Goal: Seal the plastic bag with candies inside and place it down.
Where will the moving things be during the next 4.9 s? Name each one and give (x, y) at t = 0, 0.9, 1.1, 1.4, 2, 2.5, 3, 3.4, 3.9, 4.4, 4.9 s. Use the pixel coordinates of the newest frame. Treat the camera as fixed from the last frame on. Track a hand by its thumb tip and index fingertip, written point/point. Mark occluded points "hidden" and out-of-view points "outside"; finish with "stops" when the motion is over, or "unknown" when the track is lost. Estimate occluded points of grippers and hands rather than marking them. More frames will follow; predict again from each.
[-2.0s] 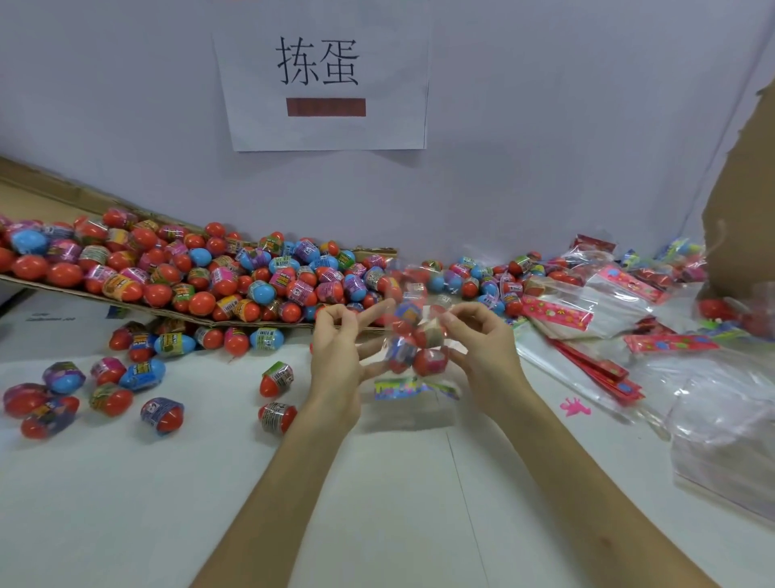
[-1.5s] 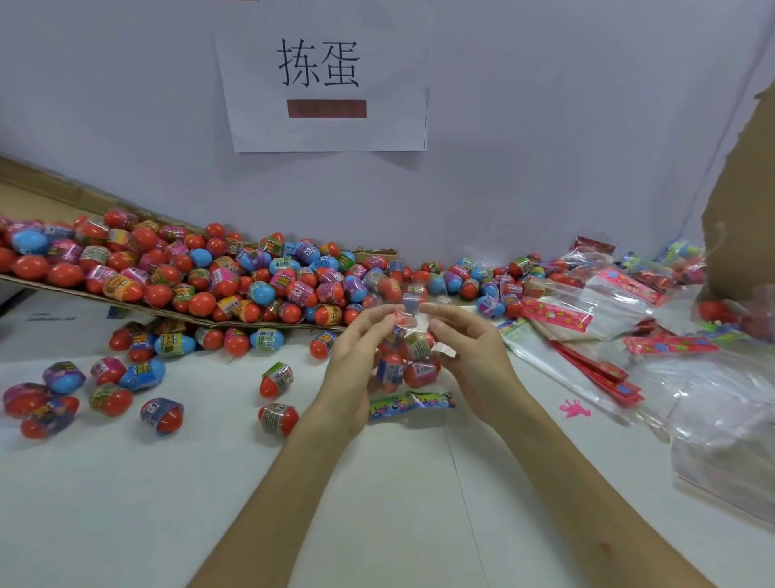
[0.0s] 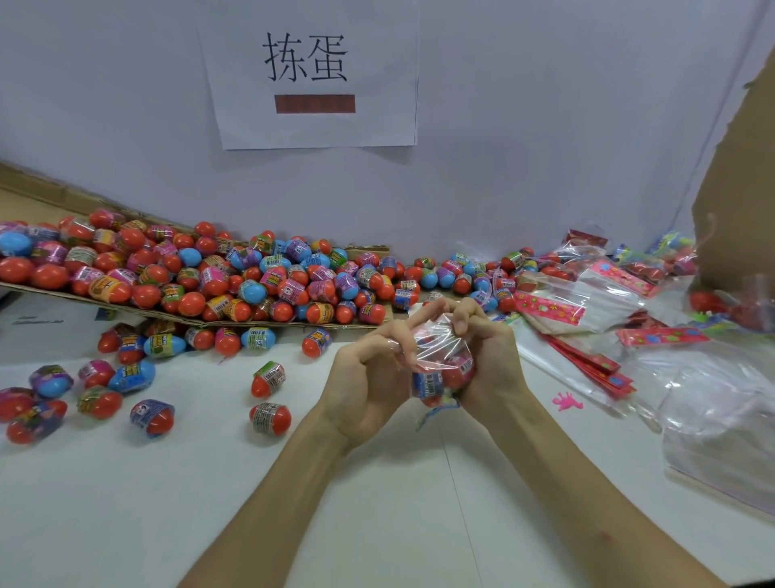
clear plastic bag of candy eggs with a colorful header: (438, 364) (439, 358) (438, 357) (429, 345) (411, 330) (405, 344) (411, 353) (414, 358) (372, 303) (403, 294) (405, 302)
left hand: (411, 342)/(419, 358) (414, 332)/(399, 347) (419, 341)/(401, 348) (416, 349)/(387, 346) (399, 313)/(386, 310) (395, 309)/(402, 306) (398, 316)/(398, 306) (412, 331)/(416, 333) (342, 305)/(356, 301) (372, 312)/(380, 316) (382, 312)/(393, 319)
right hand: (446, 322)/(457, 328) (447, 315)/(463, 326) (449, 311)/(460, 325) (472, 289)/(449, 299) (423, 314)/(426, 316) (411, 317)/(412, 318) (422, 311)/(417, 315) (422, 323)/(424, 313) (383, 330)/(390, 336) (430, 308)/(429, 306) (432, 310)/(415, 309)

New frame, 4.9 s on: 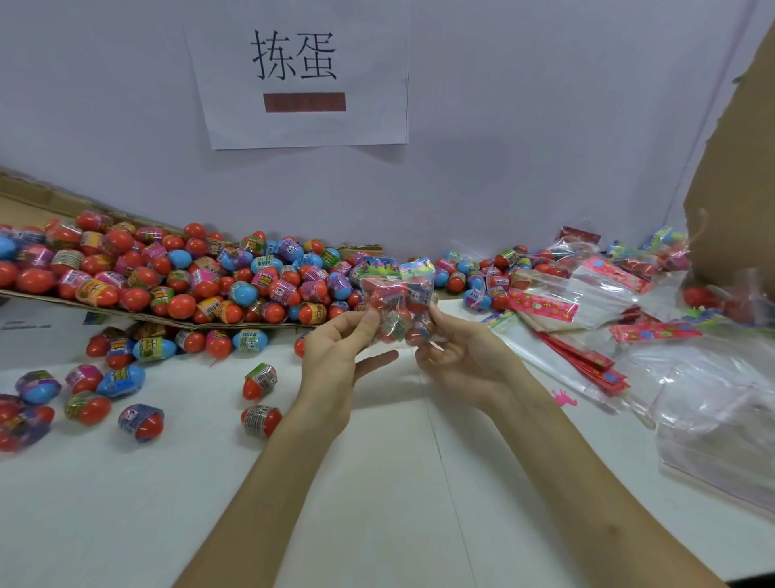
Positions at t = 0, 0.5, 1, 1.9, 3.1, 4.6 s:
clear plastic bag of candy eggs with a colorful header: (397, 302) (405, 300) (382, 325) (393, 336) (384, 370) (403, 377)
left hand: (374, 312)/(385, 319) (367, 333)/(346, 300) (374, 307)/(374, 300) (384, 327)/(387, 324) (388, 327)/(396, 324) (418, 357)/(399, 318)
right hand: (424, 309)/(407, 309) (438, 292)/(436, 292) (419, 308)/(420, 300) (416, 318)/(423, 314) (406, 331)/(399, 324) (414, 346)/(414, 319)

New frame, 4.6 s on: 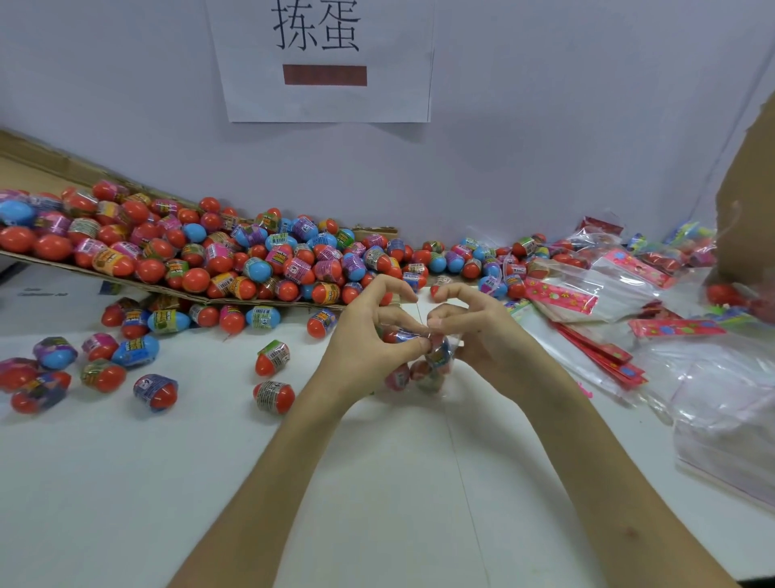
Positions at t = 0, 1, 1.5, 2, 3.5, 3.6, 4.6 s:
clear plastic bag of candy eggs with a colorful header: (417, 360) (406, 307) (419, 306) (405, 306) (406, 322) stops
left hand: (433, 341)/(415, 301) (386, 297)/(384, 286) (386, 297)/(388, 299) (379, 303)/(384, 303) (398, 311)/(403, 309) (401, 311)/(409, 309) (392, 301)/(388, 306)
right hand: (429, 329)/(430, 303) (424, 292)/(425, 287) (446, 282)/(444, 290) (448, 293)/(445, 285) (418, 308)/(415, 297) (420, 306)/(419, 299) (433, 292)/(424, 281)

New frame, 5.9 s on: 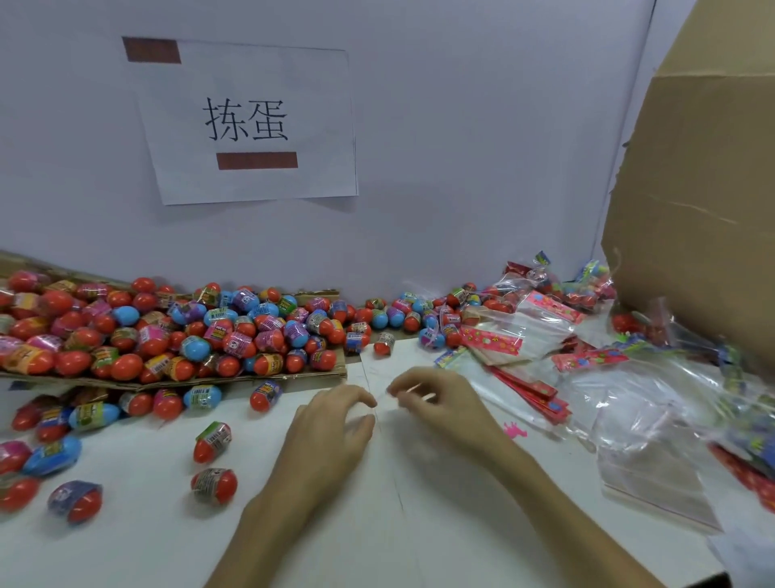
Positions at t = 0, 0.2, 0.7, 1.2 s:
clear plastic bag of candy eggs with a colorful header: (536, 274) (536, 274) (542, 273) (489, 298)
left hand: (369, 410)/(379, 401) (382, 417)/(387, 403) (395, 449)/(393, 412) (386, 435)/(390, 427)
right hand: (402, 394)/(387, 393) (493, 292)/(487, 288) (546, 278)/(546, 276) (512, 292)/(506, 287)

